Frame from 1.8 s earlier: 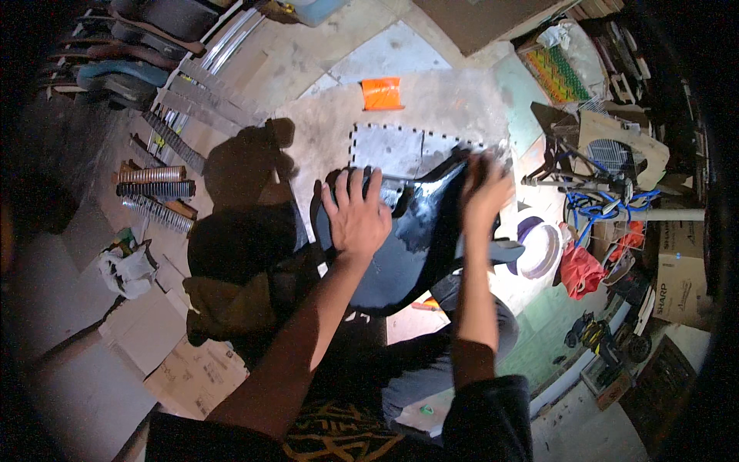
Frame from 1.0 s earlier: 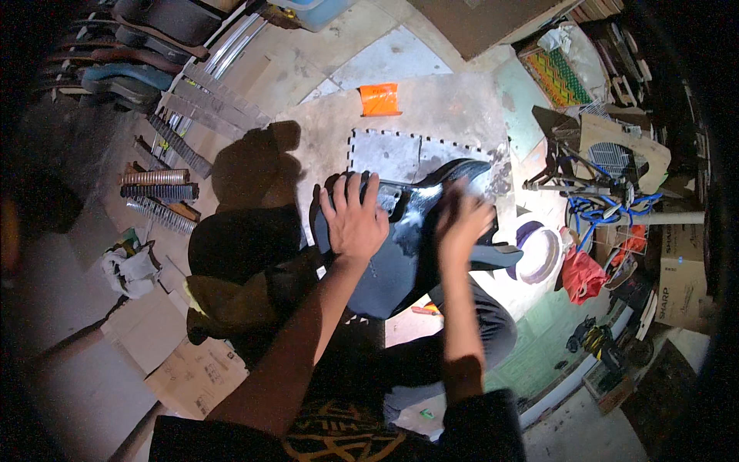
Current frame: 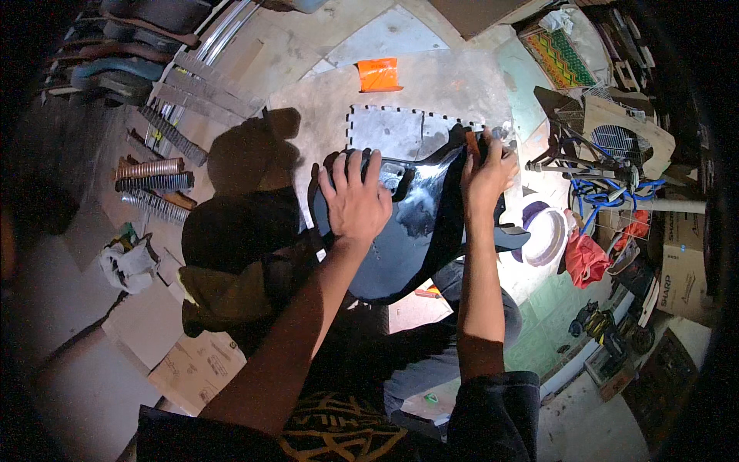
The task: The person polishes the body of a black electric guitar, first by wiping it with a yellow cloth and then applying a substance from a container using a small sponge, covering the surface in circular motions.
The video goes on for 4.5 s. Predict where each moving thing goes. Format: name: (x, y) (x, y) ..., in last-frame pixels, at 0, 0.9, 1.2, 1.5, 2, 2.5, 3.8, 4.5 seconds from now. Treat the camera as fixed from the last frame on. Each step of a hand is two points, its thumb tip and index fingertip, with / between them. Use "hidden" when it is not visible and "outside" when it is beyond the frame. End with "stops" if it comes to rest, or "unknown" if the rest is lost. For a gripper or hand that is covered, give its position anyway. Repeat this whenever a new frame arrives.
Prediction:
orange sanding block: (485, 141) (473, 163) (492, 140) (467, 161) (491, 139) (469, 162) (412, 209) (426, 196)
right hand: (470, 165)/(484, 144) (462, 178)/(478, 155) (483, 151)/(498, 131) (458, 176)/(472, 152) (482, 149)/(495, 130) (467, 174)/(479, 152) (401, 224)/(411, 196) (415, 204)/(426, 188)

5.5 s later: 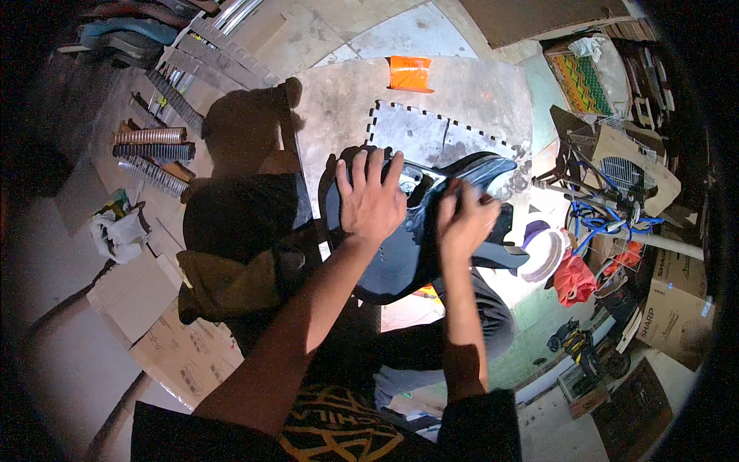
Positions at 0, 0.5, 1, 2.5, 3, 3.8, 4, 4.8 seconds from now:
orange sanding block: (461, 192) (496, 166) (530, 162) (476, 166) (451, 202) (462, 195) (526, 168) (457, 202)
right hand: (454, 193)/(461, 182) (489, 162)/(498, 155) (524, 159)/(536, 151) (465, 161)/(480, 162) (437, 203)/(457, 202) (450, 194)/(469, 192) (503, 165)/(516, 170) (442, 201)/(461, 201)

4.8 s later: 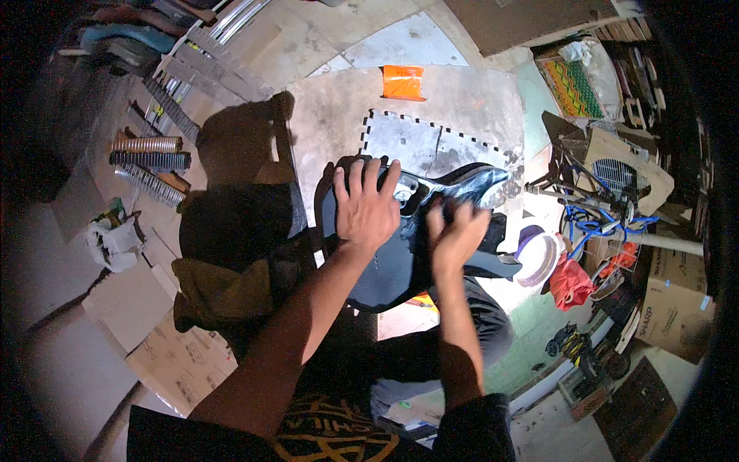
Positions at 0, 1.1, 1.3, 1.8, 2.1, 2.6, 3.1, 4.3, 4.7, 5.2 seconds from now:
orange sanding block: (450, 208) (440, 205) (445, 172) (424, 229) (431, 219) (499, 166) (488, 272) (422, 272) (393, 264) hidden
yellow cloth: (223, 291) (223, 291) (223, 291) (223, 291) (223, 291) (223, 291) (223, 291) (409, 208) (434, 184) (480, 165)
left hand: (390, 201)/(394, 162) (390, 197)/(396, 165) (387, 196)/(394, 164) (388, 196)/(395, 164) (389, 195)/(394, 164) (383, 197)/(389, 164) (388, 182)/(388, 153) (408, 251)/(427, 230) (440, 221)/(461, 201) (477, 183)/(498, 172)
right hand: (435, 208)/(454, 207) (422, 207)/(443, 203) (429, 181)/(448, 179) (415, 220)/(434, 217) (424, 210)/(444, 206) (490, 167)/(508, 171) (515, 270)/(503, 256) (440, 264)/(434, 254) (382, 264)/(395, 260) (387, 281)/(399, 270)

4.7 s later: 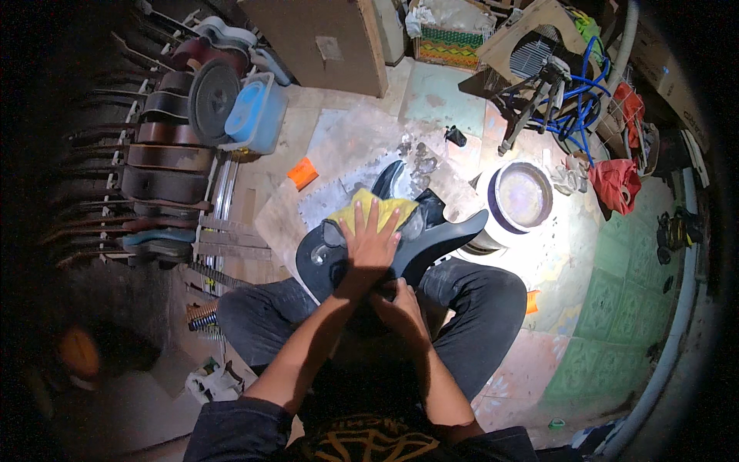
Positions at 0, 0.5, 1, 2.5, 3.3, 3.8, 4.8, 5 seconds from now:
orange sanding block: (389, 291) hidden hidden (415, 303) (422, 296) stops
yellow cloth: (369, 215) (394, 175) (409, 153) (379, 215) (360, 228) (370, 261) (368, 273) (367, 225)
left hand: (399, 236)/(399, 210) (405, 188)/(412, 167) (414, 155)/(419, 144) (408, 224)/(411, 199) (379, 241)/(380, 216) (394, 272)/(401, 247) (412, 283)/(417, 259) (398, 232)/(397, 207)
right hand: (375, 295)/(393, 288) (372, 301)/(388, 291) (375, 309)/(387, 296) (415, 288)/(415, 281) (427, 280)/(428, 274) (427, 281)/(429, 273) (434, 276)/(434, 270) (431, 279)/(434, 270)

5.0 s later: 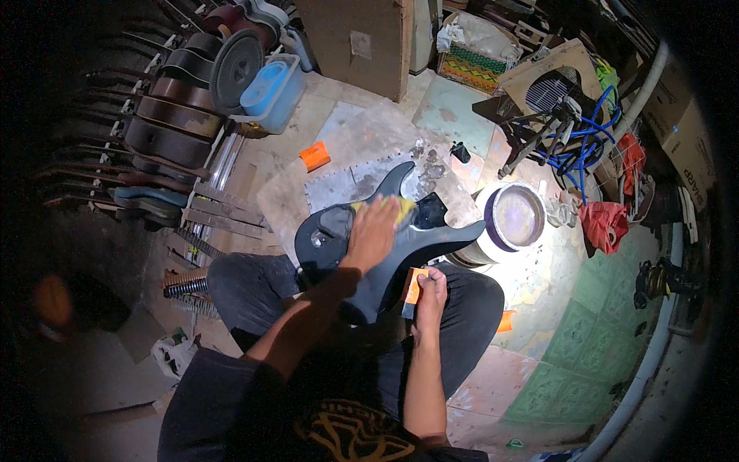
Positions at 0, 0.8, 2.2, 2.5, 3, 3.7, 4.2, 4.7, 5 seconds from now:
orange sanding block: (415, 290) (409, 287) hidden hidden (409, 333) (412, 317) stops
yellow cloth: (369, 215) (358, 214) (303, 232) stops
left hand: (395, 227)/(398, 204) (373, 240)/(387, 223) (432, 143)/(419, 118) (416, 223)/(411, 188) (388, 205)/(378, 175) (384, 234)/(372, 200) (381, 258)/(373, 217) (398, 259)/(410, 235) (410, 221)/(398, 187)
right hand: (422, 276)/(425, 269) (414, 272)/(417, 266) (344, 323)/(353, 312) (348, 318)/(355, 307) (404, 321)/(396, 308) (418, 300)/(410, 288) stops

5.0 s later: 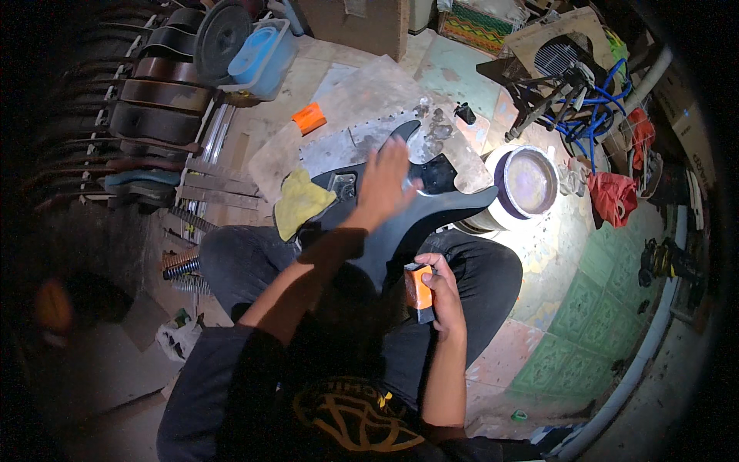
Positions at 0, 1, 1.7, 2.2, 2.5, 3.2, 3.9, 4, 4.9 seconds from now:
orange sanding block: (419, 291) (431, 285) (432, 281) (433, 285) (426, 285) (422, 290) (423, 296) (427, 294) (427, 289)
left hand: (416, 185)/(402, 148) (382, 236)/(374, 199) (391, 285)/(398, 244) (420, 229)/(425, 191) (397, 176)/(391, 140) (444, 219)/(446, 184) (403, 151)/(392, 121) (415, 180)/(409, 148) (420, 162)/(413, 132)
right hand: (425, 277)/(417, 261) (443, 269)/(434, 255) (444, 266)/(435, 252) (441, 269)/(433, 255) (434, 269)/(426, 254) (429, 277)/(420, 261) (435, 287)/(419, 268) (439, 284)/(421, 268) (438, 278)/(422, 263)

